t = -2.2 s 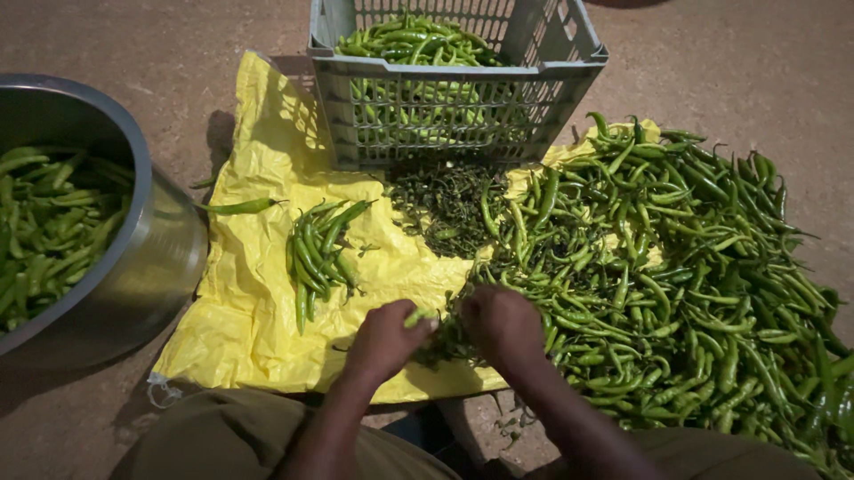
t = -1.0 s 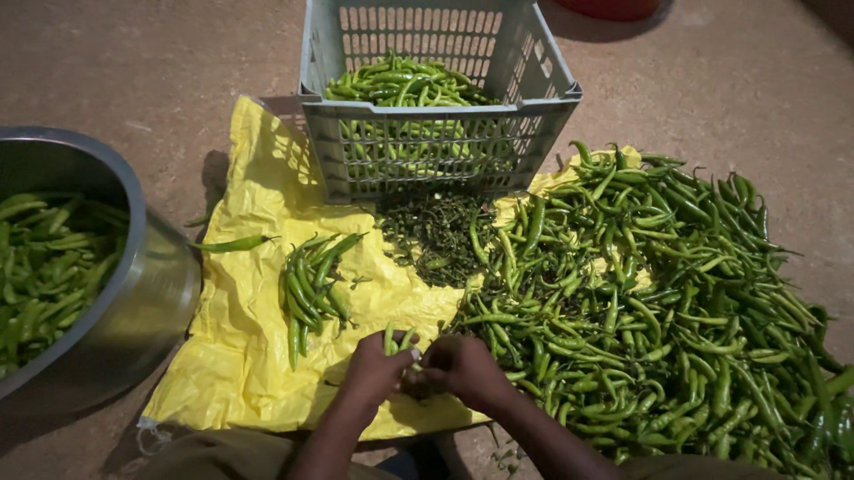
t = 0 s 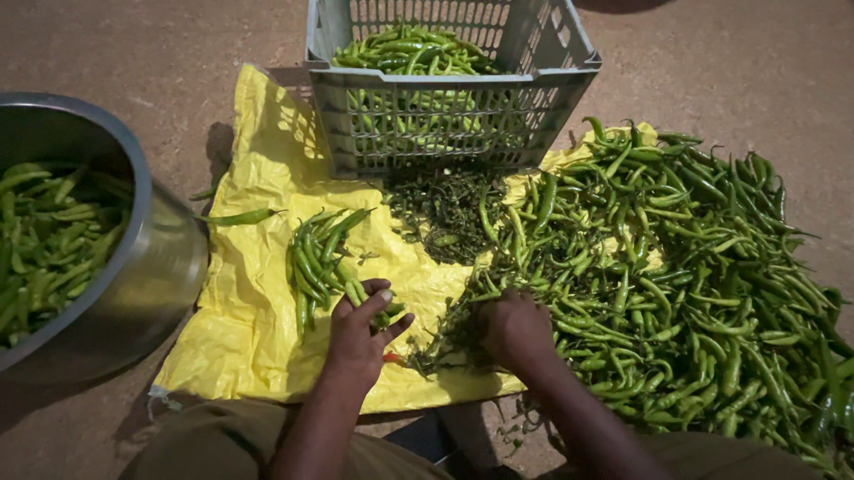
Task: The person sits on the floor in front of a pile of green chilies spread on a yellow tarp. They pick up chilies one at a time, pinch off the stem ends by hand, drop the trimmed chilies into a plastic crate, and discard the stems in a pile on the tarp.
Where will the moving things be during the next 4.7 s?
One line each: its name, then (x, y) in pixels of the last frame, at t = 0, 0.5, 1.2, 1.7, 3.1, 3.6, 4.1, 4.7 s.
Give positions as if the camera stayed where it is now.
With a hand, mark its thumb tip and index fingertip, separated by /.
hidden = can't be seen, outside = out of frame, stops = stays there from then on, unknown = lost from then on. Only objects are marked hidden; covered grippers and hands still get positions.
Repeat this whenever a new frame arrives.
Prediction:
bunch of green chilies: (367, 303) (400, 336) (424, 317) (423, 316) (400, 314) (401, 311) (405, 313) (418, 312)
left hand: (385, 297)/(381, 289) (400, 346)/(393, 335) (440, 327)/(429, 309) (436, 324)/(421, 304) (404, 294)/(421, 290) (415, 298)/(421, 295) (422, 302)/(420, 300) (436, 317)/(435, 306)
right hand: (488, 336)/(478, 311) (484, 339)/(478, 325) (462, 314)/(463, 314) (464, 308)/(473, 306) (457, 337)/(469, 336) (445, 307)/(437, 313) (447, 317)/(448, 325) (456, 314)/(462, 320)

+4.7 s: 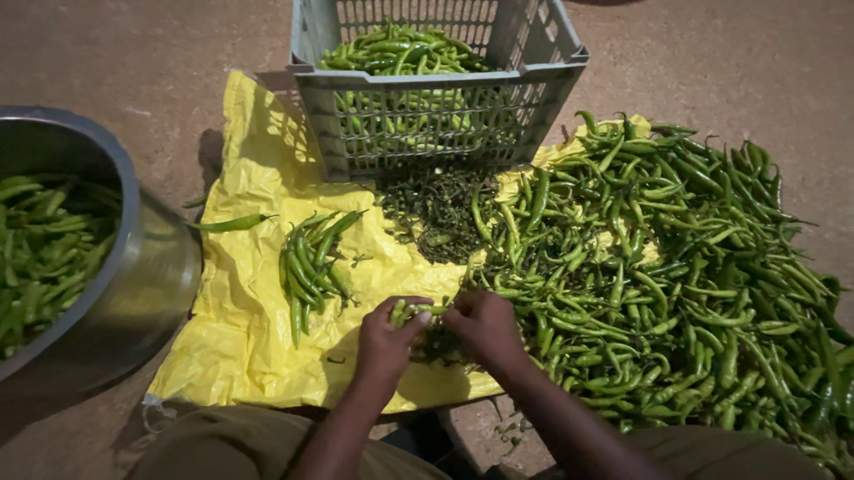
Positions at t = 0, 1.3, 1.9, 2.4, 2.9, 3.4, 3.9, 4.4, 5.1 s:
bunch of green chilies: (411, 313) (377, 317) hidden hidden hidden hidden hidden hidden hidden
bunch of green chilies: hidden hidden hidden (424, 312) (406, 323) (388, 315) (426, 325) (416, 322) (415, 325)
left hand: (429, 318)/(428, 307) (378, 298)/(394, 292) outside (414, 342)/(407, 304) (406, 340)/(401, 329) (402, 314)/(411, 326) (424, 342)/(426, 320) (426, 336)/(427, 336) (426, 335)/(426, 345)
right hand: (450, 314)/(456, 320) (492, 301)/(493, 289) (485, 288)/(484, 275) (451, 311)/(448, 312) (496, 288)/(489, 259) (488, 318)/(505, 319) (438, 317)/(434, 319) (469, 317)/(472, 310) (444, 301)/(446, 301)

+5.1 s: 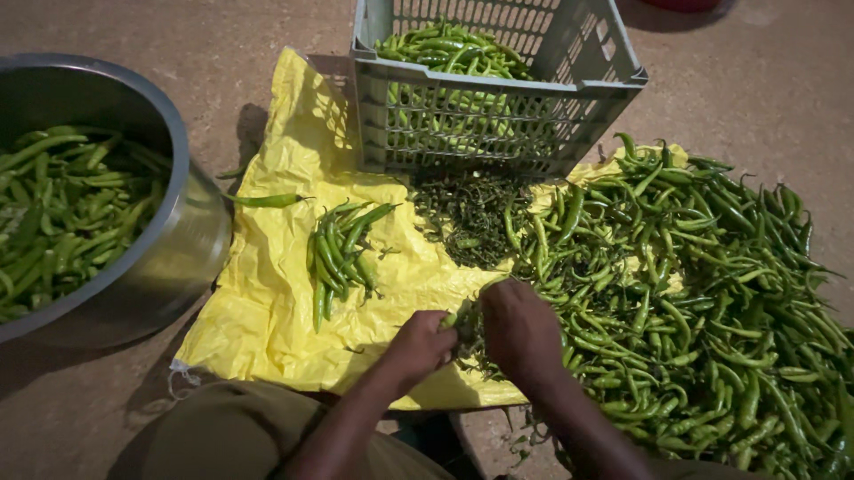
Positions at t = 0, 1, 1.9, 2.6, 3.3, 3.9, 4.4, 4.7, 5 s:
bunch of green chilies: (451, 321) (450, 319) (448, 334) (418, 304) (411, 316) (427, 311) (405, 302) (396, 306) (419, 315)
left hand: (462, 332)/(460, 342) (471, 340)/(468, 329) (461, 359)/(458, 353) (436, 310)/(436, 302) (433, 302)/(426, 305) (451, 318)/(452, 312) (424, 311)/(423, 294) (419, 299)/(421, 308) (442, 318)/(437, 320)
right hand: (489, 301)/(490, 302) (475, 308)/(474, 330) (488, 304)/(496, 310) (459, 325)/(463, 343) (500, 314)/(499, 303) (460, 330)/(463, 331) (454, 337)/(454, 314) (455, 322)/(461, 318) (445, 330)/(449, 334)

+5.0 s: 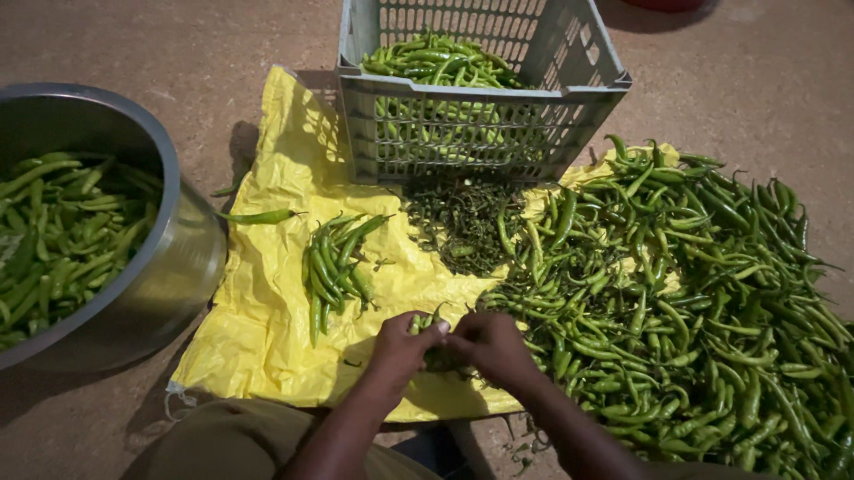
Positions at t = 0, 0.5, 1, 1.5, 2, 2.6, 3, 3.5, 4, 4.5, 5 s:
bunch of green chilies: (422, 324) (437, 333) (422, 323) (424, 321) (428, 326) (442, 342) (438, 336) (415, 319) (415, 316) (402, 328) (399, 329)
left hand: (444, 326)/(439, 329) (456, 342)/(445, 338) (444, 328)/(442, 319) (441, 321)/(445, 311) (448, 332)/(446, 324) (462, 348)/(457, 341) (449, 324)/(451, 327) (424, 304)/(421, 297) (430, 308)/(423, 307) (394, 301)/(404, 300) (405, 302)/(402, 298)
right hand: (447, 338)/(451, 341) (473, 316)/(478, 318) (461, 329)/(469, 328) (506, 315)/(517, 323) (477, 342)/(486, 341) (470, 323)/(473, 338) (472, 315)/(483, 332) (465, 318)/(466, 343) (495, 302)/(499, 315) (550, 291)/(555, 293) (447, 358)/(435, 331)

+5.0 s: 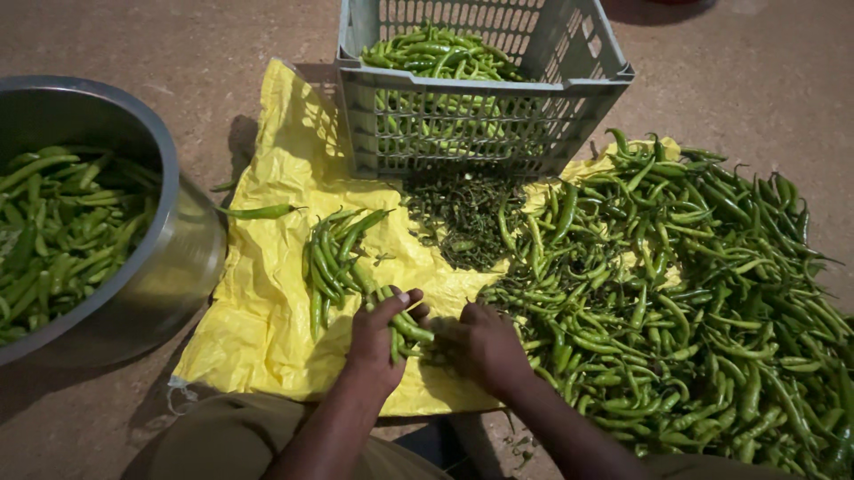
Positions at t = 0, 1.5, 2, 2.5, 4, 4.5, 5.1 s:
bunch of green chilies: (399, 324) (413, 328) (413, 328) (419, 335) (426, 323) (430, 340) (429, 343)
left hand: (405, 297)/(402, 293) (435, 305)/(429, 302) (430, 304)/(430, 302) (436, 306)/(435, 306) (448, 324)/(435, 322) (453, 323)/(450, 321) (456, 327)/(454, 318)
right hand: (446, 352)/(435, 326) (450, 329)/(451, 334) (456, 329)/(461, 325) (500, 308)/(508, 292) (460, 323)/(461, 324) (462, 313)/(462, 322) (469, 311)/(478, 313)

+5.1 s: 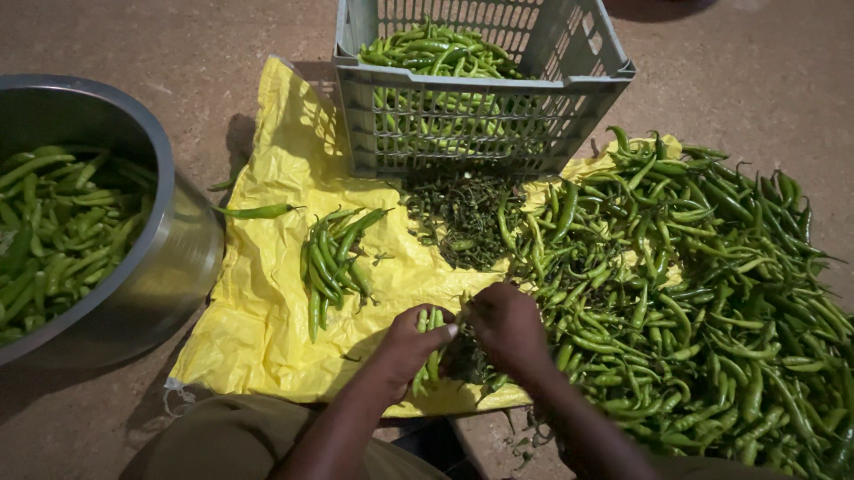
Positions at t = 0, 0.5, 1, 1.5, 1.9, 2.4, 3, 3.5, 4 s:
bunch of green chilies: (430, 343) (427, 339) (437, 347) (424, 339) (415, 335) (419, 336) (416, 331) (425, 336) (427, 332)
left hand: (457, 326)/(454, 318) (449, 323)/(448, 318) (462, 342)/(433, 322) (438, 325)/(444, 322) (435, 319)/(434, 315) (439, 321)/(436, 318) (436, 316)/(432, 310) (451, 330)/(442, 321) (453, 340)/(446, 317)
right hand: (469, 311)/(479, 312) (478, 295)/(477, 312) (486, 303)/(490, 297) (467, 338)/(464, 327) (480, 307)/(477, 299) (482, 321)/(470, 307) (476, 314)/(474, 297) (464, 324)/(461, 326) (461, 322)/(465, 329)

